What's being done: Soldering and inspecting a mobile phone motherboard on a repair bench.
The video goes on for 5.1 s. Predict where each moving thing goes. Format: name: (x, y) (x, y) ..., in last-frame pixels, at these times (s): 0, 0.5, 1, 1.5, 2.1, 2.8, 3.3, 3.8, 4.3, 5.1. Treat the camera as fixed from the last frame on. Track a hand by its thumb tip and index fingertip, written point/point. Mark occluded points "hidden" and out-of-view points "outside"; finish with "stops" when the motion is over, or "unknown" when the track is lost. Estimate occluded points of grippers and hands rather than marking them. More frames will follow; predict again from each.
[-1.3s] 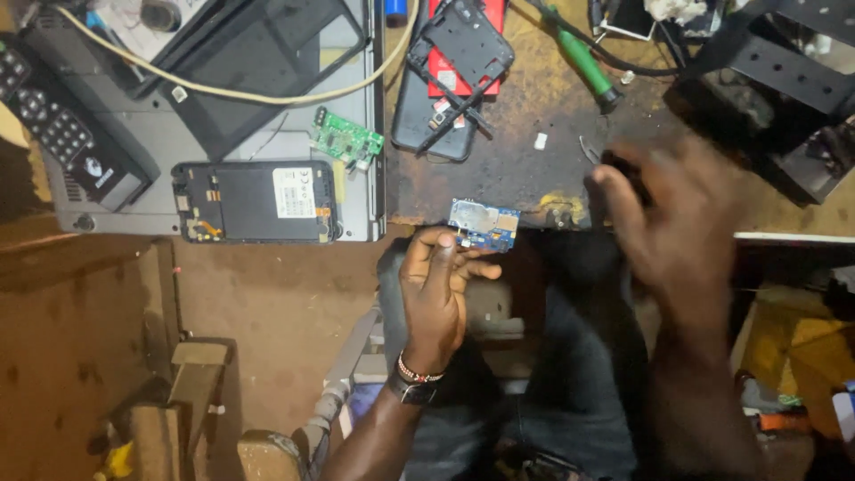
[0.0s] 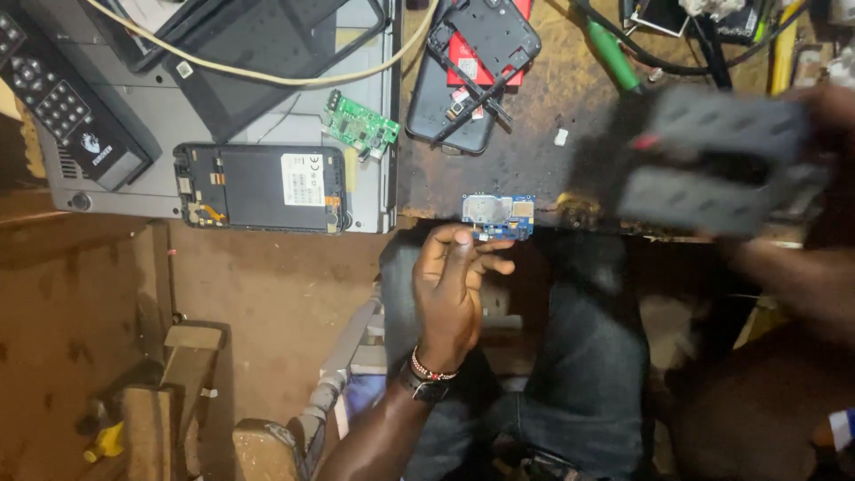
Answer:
perforated metal soldering iron stand with tray: (715, 166) (543, 189) (541, 188) (553, 184) stops
left hand: (464, 236)/(473, 237) (468, 237)/(477, 243) (469, 235)/(474, 245) (476, 237)/(478, 238) (476, 244)/(477, 239) (484, 247)/(477, 240) stops
right hand: (725, 218)/(769, 156) (576, 231)/(575, 131) (563, 255)/(584, 128) (522, 271)/(527, 255) (509, 259)/(515, 244) (504, 258)/(505, 253) (506, 263)/(512, 262) (506, 262)/(512, 263) (508, 261)/(512, 259) (506, 251)/(510, 253)

